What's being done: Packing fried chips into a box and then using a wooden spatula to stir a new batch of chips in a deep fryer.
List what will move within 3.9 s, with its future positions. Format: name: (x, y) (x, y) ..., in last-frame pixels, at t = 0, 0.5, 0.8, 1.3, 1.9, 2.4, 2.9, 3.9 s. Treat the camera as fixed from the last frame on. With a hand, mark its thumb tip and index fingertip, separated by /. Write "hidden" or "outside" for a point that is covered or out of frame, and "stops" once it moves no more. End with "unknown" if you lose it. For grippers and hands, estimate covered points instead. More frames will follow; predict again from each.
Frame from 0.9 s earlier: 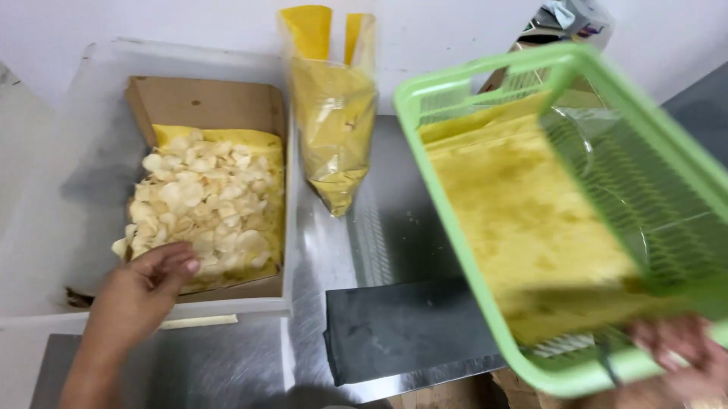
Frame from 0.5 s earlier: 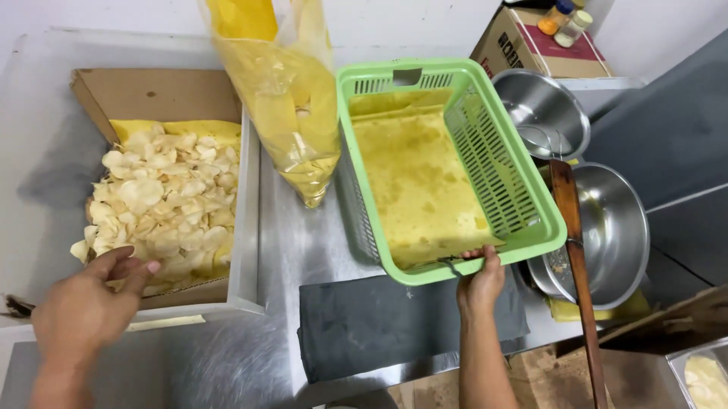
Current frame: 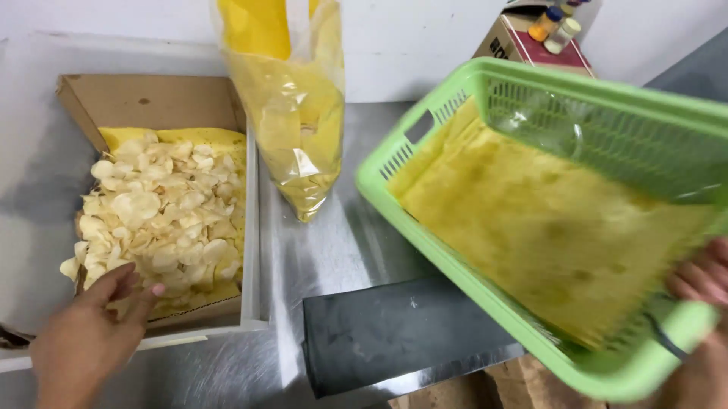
green plastic basket: (569, 222) (518, 209) (488, 202) (437, 183) stops
oil-stained yellow paper liner: (546, 227) (484, 236) (447, 241) (417, 203) (411, 208) (414, 195) (412, 193) (406, 185)
pile of fried chips: (157, 216) (157, 216) (157, 216) (157, 216) (157, 216) (157, 216) (157, 216) (179, 223)
left hand: (157, 283)/(130, 270) (150, 280)/(121, 269) (148, 284)/(117, 281) (152, 281)/(119, 284) (154, 288)/(118, 292) (151, 304)/(116, 301) (156, 295)/(130, 294) (198, 193)/(161, 181)

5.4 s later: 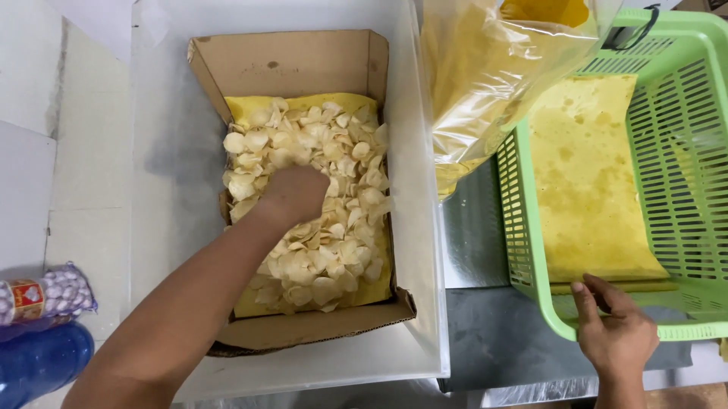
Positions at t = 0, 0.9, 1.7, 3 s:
pile of fried chips: (309, 202) (310, 206) (307, 204) (314, 220)
left hand: (306, 197)/(311, 205) (301, 156)/(302, 141) (266, 223)/(250, 218) (325, 254)/(319, 232)

